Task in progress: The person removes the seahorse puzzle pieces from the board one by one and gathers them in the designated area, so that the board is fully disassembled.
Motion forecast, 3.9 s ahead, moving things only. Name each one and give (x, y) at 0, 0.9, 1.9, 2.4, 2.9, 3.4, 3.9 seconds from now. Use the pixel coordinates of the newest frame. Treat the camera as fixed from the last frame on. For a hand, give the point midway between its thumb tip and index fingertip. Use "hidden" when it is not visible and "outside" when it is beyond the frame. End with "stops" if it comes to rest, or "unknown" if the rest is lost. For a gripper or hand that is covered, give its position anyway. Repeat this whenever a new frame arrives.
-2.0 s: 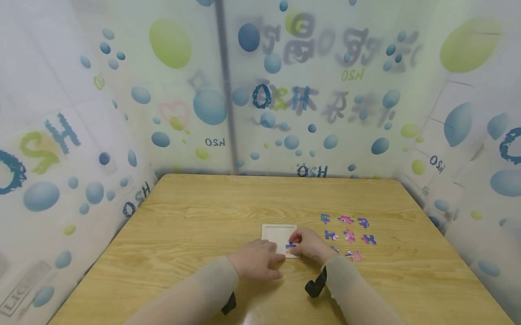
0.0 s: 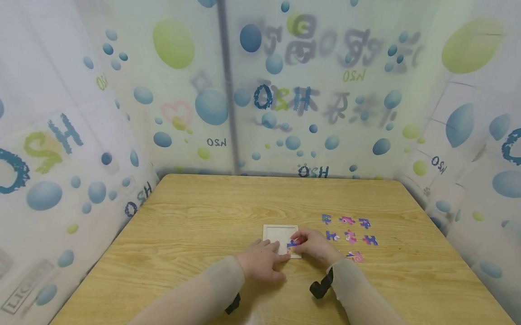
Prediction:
blue and yellow-green puzzle piece: (291, 246) (290, 245) (301, 235) (319, 233) (339, 234) (358, 236) (369, 240)
right hand: (288, 246) (286, 244) (297, 232) (315, 231) (335, 232) (354, 234) (366, 239)

